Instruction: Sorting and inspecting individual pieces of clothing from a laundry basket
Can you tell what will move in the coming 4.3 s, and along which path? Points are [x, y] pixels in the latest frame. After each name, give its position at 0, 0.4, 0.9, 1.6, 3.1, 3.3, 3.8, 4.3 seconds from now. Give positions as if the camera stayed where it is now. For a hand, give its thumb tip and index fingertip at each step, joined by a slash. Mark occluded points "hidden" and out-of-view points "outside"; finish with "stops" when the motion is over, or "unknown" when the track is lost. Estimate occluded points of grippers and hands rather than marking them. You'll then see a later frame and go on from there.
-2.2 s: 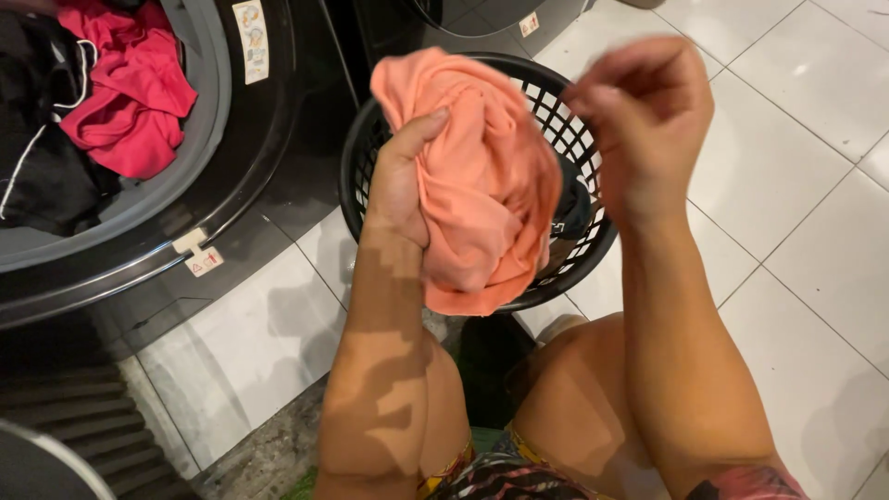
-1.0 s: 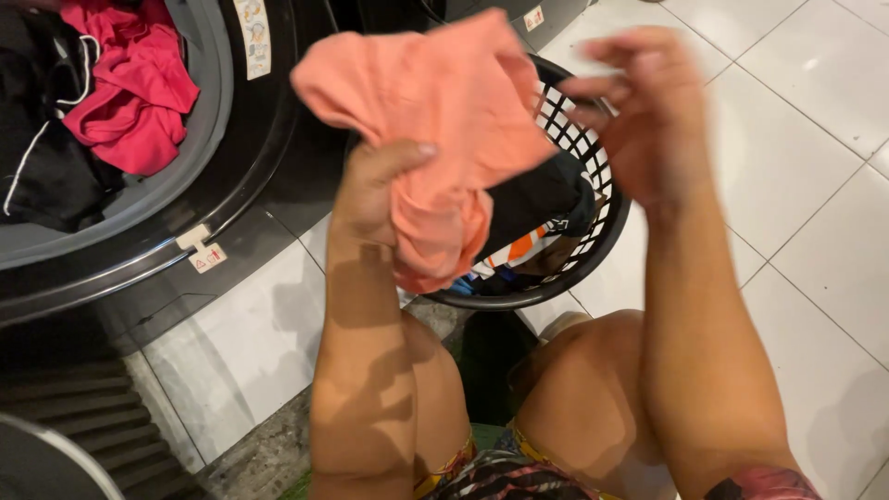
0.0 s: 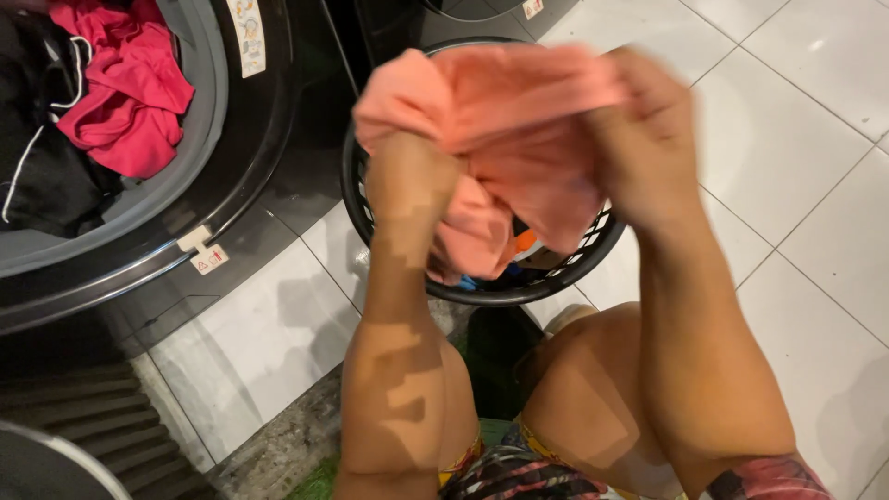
peach shirt: [497, 146] [485, 164] [516, 124] [497, 189] [505, 198] [482, 187] [476, 205] [493, 160]
left hand: [444, 161]/[435, 149] [442, 114]/[449, 100] [343, 90]/[376, 92] [454, 114]/[471, 95] [436, 113]/[465, 102] [406, 92]/[447, 79] [459, 116]/[466, 142] [402, 94]/[427, 96]
right hand: [591, 92]/[584, 104] [592, 111]/[613, 70] [706, 36]/[682, 32] [616, 82]/[637, 67] [585, 122]/[575, 91] [587, 99]/[603, 60] [504, 169]/[500, 174] [659, 63]/[682, 40]

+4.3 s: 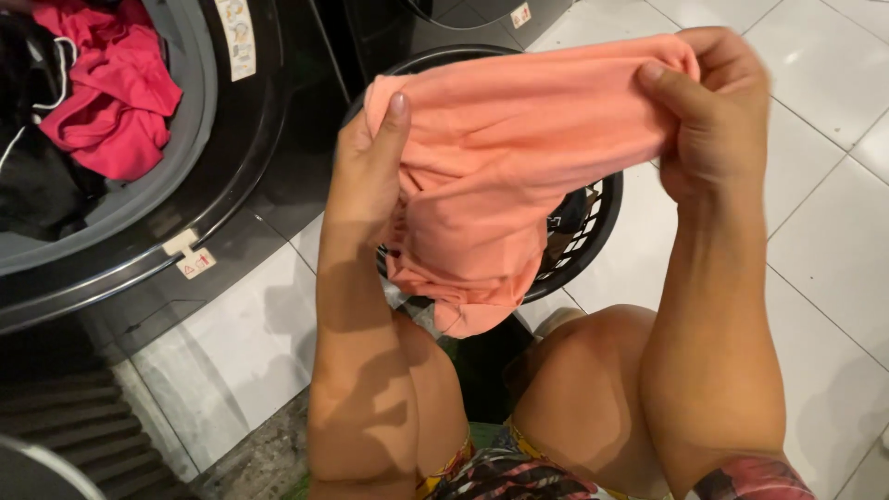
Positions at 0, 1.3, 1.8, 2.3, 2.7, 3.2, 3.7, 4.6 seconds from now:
peach shirt: [489, 167] [505, 178] [513, 223] [560, 195] [510, 234] [537, 194] [497, 174] [509, 188]
left hand: [398, 102]/[423, 103] [484, 128]/[465, 127] [513, 165]/[533, 128] [507, 182]/[506, 190] [509, 173]/[517, 173] [486, 171]/[472, 186] [468, 176]/[440, 67] [496, 147]/[487, 93]
right hand: [650, 74]/[672, 52] [551, 128]/[557, 133] [529, 139]/[527, 149] [714, 50]/[705, 56] [520, 160]/[532, 180] [665, 64]/[661, 61] [520, 215]/[491, 218] [559, 112]/[554, 130]

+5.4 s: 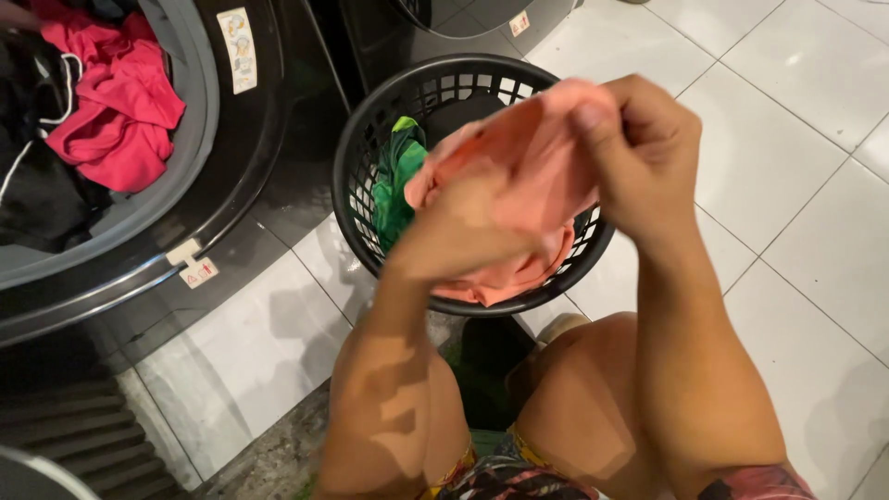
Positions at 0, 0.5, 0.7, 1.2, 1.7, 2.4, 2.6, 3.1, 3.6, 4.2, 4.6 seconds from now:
peach shirt: [521, 181] [475, 158] [517, 170] [436, 163] [463, 113] [470, 150] [479, 181] [490, 182] [481, 180] [498, 155] [471, 175]
left hand: [536, 229]/[512, 210] [389, 116]/[393, 96] [532, 221]/[490, 229] [362, 108]/[400, 102] [323, 117]/[367, 117] [396, 120]/[414, 113] [470, 140]/[481, 154] [485, 177]/[482, 97] [466, 141]/[460, 139] [483, 167]/[462, 119] [377, 118]/[382, 78]
right hand: [581, 110]/[578, 124] [604, 104]/[594, 103] [637, 110]/[627, 63] [470, 245]/[497, 230] [603, 92]/[658, 6] [562, 125]/[599, 50] [526, 152]/[522, 137] [515, 159]/[515, 154] [526, 161]/[520, 146] [572, 104]/[567, 124] [604, 93]/[613, 85]

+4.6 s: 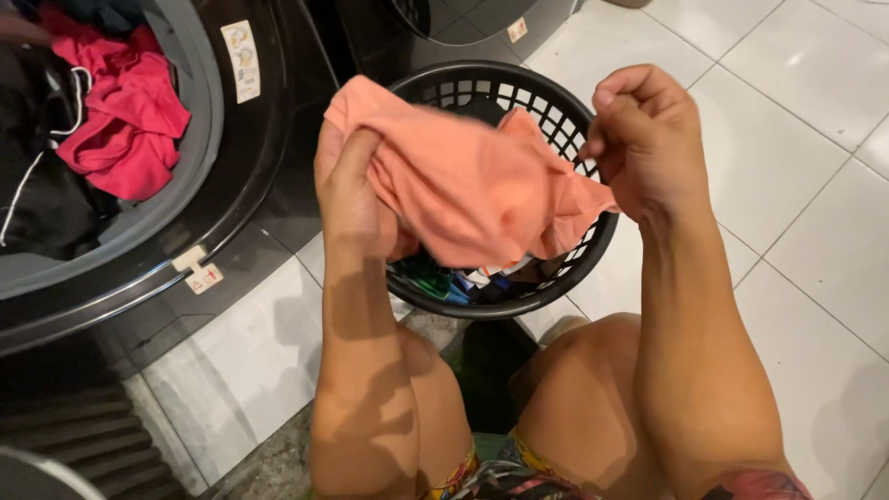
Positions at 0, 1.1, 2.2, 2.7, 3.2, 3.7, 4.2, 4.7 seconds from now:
peach shirt: [465, 183] [477, 158] [507, 195] [465, 191] [445, 206] [421, 144] [460, 176] [346, 173]
left hand: [372, 130]/[377, 91] [449, 193]/[452, 208] [401, 183]/[394, 139] [360, 123]/[365, 106] [386, 121]/[400, 119] [279, 132]/[280, 117] [370, 168]/[382, 168] [296, 181]/[304, 162]
right hand: [594, 102]/[602, 94] [534, 164]/[523, 88] [606, 83]/[595, 95] [557, 164]/[554, 170] [476, 223]/[485, 139] [446, 195]/[466, 97] [475, 153]/[483, 74] [333, 133]/[339, 70]

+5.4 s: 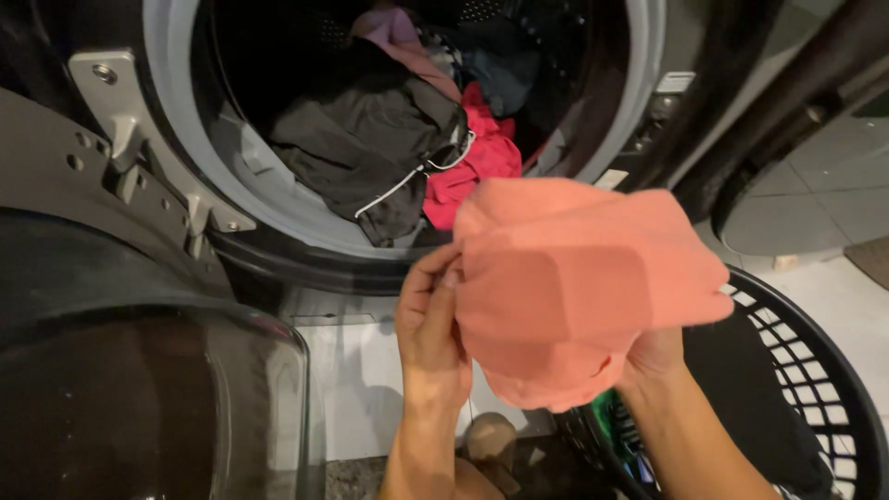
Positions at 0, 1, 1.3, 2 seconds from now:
peach shirt: [576, 285] [619, 220] stops
green patterned garment: [608, 417] [608, 417] [608, 417] [653, 382]
left hand: [445, 276]/[453, 248] [795, 379]/[803, 337] [771, 419]/[771, 404] [637, 352]/[641, 334]
right hand: [644, 234]/[603, 189] outside [815, 445]/[816, 433] [749, 440]/[752, 400]

